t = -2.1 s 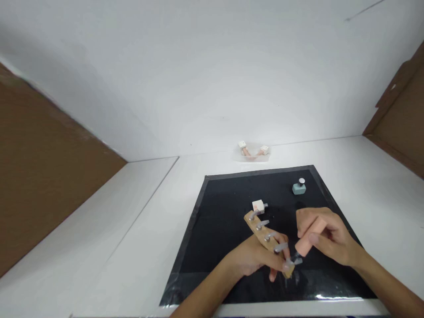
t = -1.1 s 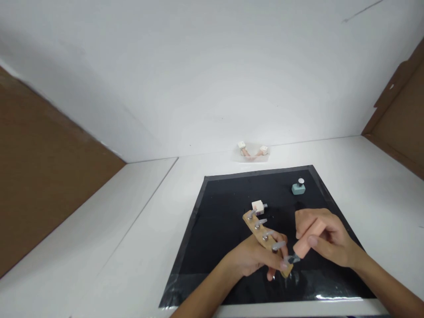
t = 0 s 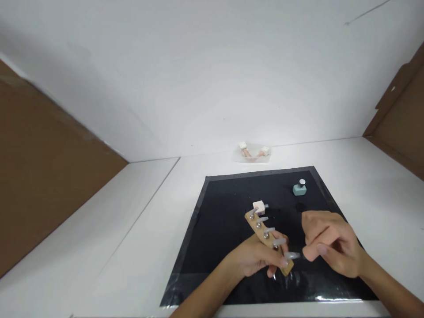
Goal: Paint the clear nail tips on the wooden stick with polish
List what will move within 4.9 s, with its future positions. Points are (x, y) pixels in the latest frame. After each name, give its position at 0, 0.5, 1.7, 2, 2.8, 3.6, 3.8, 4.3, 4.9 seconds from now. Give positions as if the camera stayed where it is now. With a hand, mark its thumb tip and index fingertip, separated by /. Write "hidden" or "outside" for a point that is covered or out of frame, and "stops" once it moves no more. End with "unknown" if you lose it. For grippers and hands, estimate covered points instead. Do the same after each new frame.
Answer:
peach polish brush cap: (319, 244) (316, 249) (318, 241) (318, 240) (308, 239) (328, 248) (318, 254) (327, 251) (313, 241)
left hand: (291, 267)/(284, 256) (290, 264)/(285, 255) (290, 267)/(286, 256) (289, 268)/(285, 255) (289, 269)/(287, 255) (285, 265)/(282, 254) (284, 261)/(280, 253) (283, 261)/(279, 253) (285, 265)/(282, 256)
right hand: (318, 246)/(310, 263) (313, 254)/(302, 258) (314, 243)/(308, 259) (315, 244)/(306, 255) (308, 241)/(305, 253) (315, 248)/(311, 260) (310, 253)/(305, 259) (315, 250)/(307, 256) (309, 243)/(307, 256)

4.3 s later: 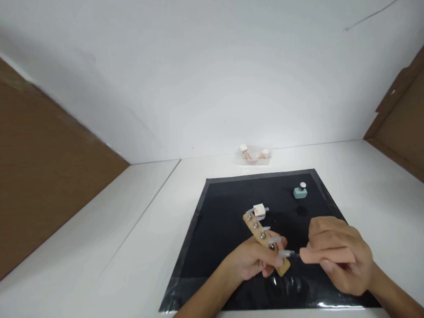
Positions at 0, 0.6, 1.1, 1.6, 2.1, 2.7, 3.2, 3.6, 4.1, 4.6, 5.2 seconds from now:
wooden stick with clear nail tips: (266, 242) (265, 245) (266, 249) (266, 248) (267, 248) (267, 248) (267, 249) (267, 249) (267, 250) (265, 251) (264, 242)
peach polish brush cap: (325, 255) (311, 245) (313, 241) (306, 248) (310, 249) (307, 247) (309, 245) (311, 241) (308, 243) (313, 241) (320, 254)
left hand: (283, 266)/(279, 257) (284, 270)/(281, 260) (291, 278)/(285, 267) (289, 279)/(283, 266) (289, 281)/(285, 265) (289, 281)/(284, 266) (290, 283)/(285, 267) (290, 282)/(285, 268) (291, 284)/(286, 269) (290, 282)/(284, 271) (284, 268)/(279, 259)
right hand: (313, 254)/(305, 261) (308, 247)/(306, 260) (312, 240)/(306, 248) (307, 249)/(299, 253) (310, 253)/(300, 255) (308, 250)/(298, 254) (308, 244)/(301, 253) (306, 239)/(303, 249) (307, 241)/(302, 249) (309, 236)/(308, 250) (321, 262)/(303, 256)

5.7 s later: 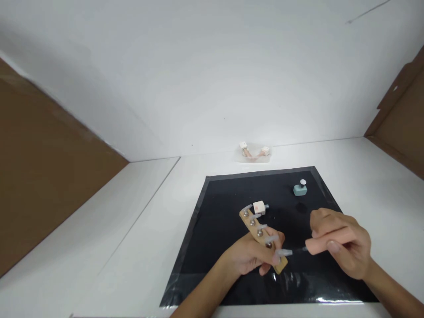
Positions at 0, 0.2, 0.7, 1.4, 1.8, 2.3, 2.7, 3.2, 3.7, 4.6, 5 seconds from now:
wooden stick with clear nail tips: (262, 238) (263, 241) (265, 242) (270, 244) (269, 242) (264, 248) (266, 245) (263, 226) (267, 216) (272, 210) (290, 234)
peach polish brush cap: (329, 241) (330, 233) (322, 212) (322, 199) (322, 194) (306, 201) (303, 202) (299, 200) (296, 199) (307, 183) (288, 194)
left hand: (281, 265)/(276, 253) (286, 269)/(279, 257) (297, 262)/(285, 244) (294, 252)/(278, 235) (291, 243)/(277, 228) (289, 248)/(273, 229) (289, 250)/(272, 227) (283, 234)/(270, 218) (284, 228)/(272, 213) (251, 213)/(248, 206) (276, 237)/(273, 222)
right hand: (331, 242)/(316, 255) (333, 232)/(324, 243) (323, 206)/(315, 214) (319, 190)/(321, 203) (324, 187)/(316, 193) (303, 204)/(292, 193) (299, 219)/(288, 196) (298, 221)/(285, 192) (289, 221)/(284, 195) (306, 187)/(296, 180) (284, 197)/(279, 201)

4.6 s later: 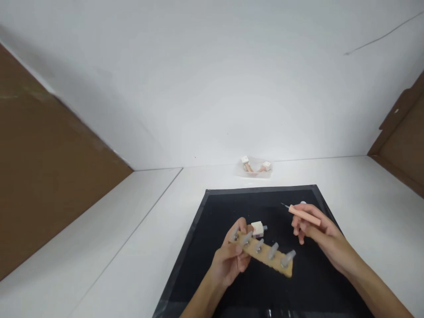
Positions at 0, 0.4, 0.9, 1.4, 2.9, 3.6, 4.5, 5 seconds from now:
wooden stick with clear nail tips: (262, 253) (282, 277) (283, 276) (290, 270) (290, 282) stops
peach polish brush cap: (303, 215) (285, 222) (283, 223) (290, 219) (289, 228) (289, 234) (291, 237) (287, 243)
white square polish bottle: (258, 229) (258, 229) (258, 229) (258, 229) (250, 222) (239, 214) (251, 224) (255, 225)
left hand: (244, 248)/(243, 236) (270, 275)/(268, 254) (275, 275)/(271, 255) (283, 265)/(275, 246) (250, 224)/(252, 213) (236, 213)/(240, 212) (246, 227)/(245, 221) (252, 228)/(248, 226)
right hand: (302, 221)/(293, 210) (281, 226)/(276, 229) (279, 228)/(274, 226) (285, 221)/(280, 222) (286, 231)/(280, 234) (287, 238)/(280, 242) (286, 240)/(278, 237) (282, 245)/(275, 245)

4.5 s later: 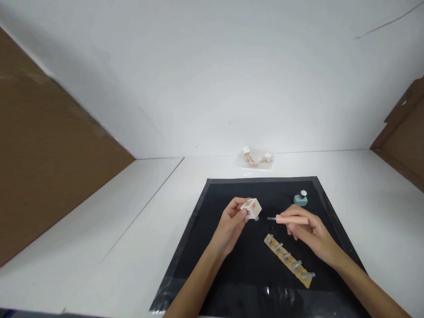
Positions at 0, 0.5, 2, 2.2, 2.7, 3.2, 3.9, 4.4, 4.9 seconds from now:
peach polish brush cap: (291, 219) (287, 226) (290, 225) (290, 225) (290, 226) (290, 226) (294, 225) (290, 227) (289, 227)
white square polish bottle: (252, 209) (255, 210) (257, 212) (258, 212) (258, 213) (258, 213) (254, 211) (259, 215) (259, 216)
left hand: (248, 209)/(247, 204) (253, 210)/(249, 209) (257, 212)/(251, 209) (258, 212)/(251, 209) (258, 213)/(251, 209) (258, 214)/(251, 210) (257, 208)/(248, 211) (263, 212)/(253, 214) (263, 214)/(251, 215)
right hand: (286, 222)/(278, 219) (282, 227)/(275, 227) (286, 224)/(280, 225) (286, 225)/(279, 226) (284, 226)/(278, 228) (285, 227)/(279, 228) (288, 219)/(286, 226) (286, 226)/(288, 231) (284, 225)/(286, 231)

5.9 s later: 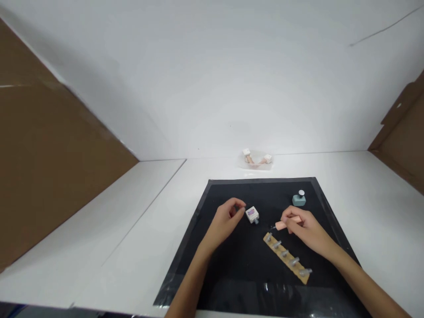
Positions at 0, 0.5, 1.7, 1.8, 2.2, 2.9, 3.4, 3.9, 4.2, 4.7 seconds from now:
wooden stick with clear nail tips: (286, 257) (286, 257) (280, 246) (279, 246) (278, 251) (278, 251) (276, 252) stops
peach polish brush cap: (288, 223) (293, 222) (297, 204) (296, 205) (295, 214) (297, 215) (303, 210) (297, 216) (301, 214) (302, 214)
left hand: (246, 210)/(246, 208) (268, 248)/(274, 233) (267, 213)/(272, 210) (267, 215)/(272, 211) (268, 219)/(275, 213) (269, 220)/(275, 213) (269, 221)/(275, 215) stops
right hand: (283, 220)/(284, 226) (289, 219)/(290, 224) (295, 203)/(291, 203) (295, 205)/(292, 205) (291, 210)/(288, 212) (295, 211)/(292, 215) (298, 207)/(295, 213) (293, 212)/(291, 217) (297, 210)/(295, 216) (298, 209)/(296, 217)

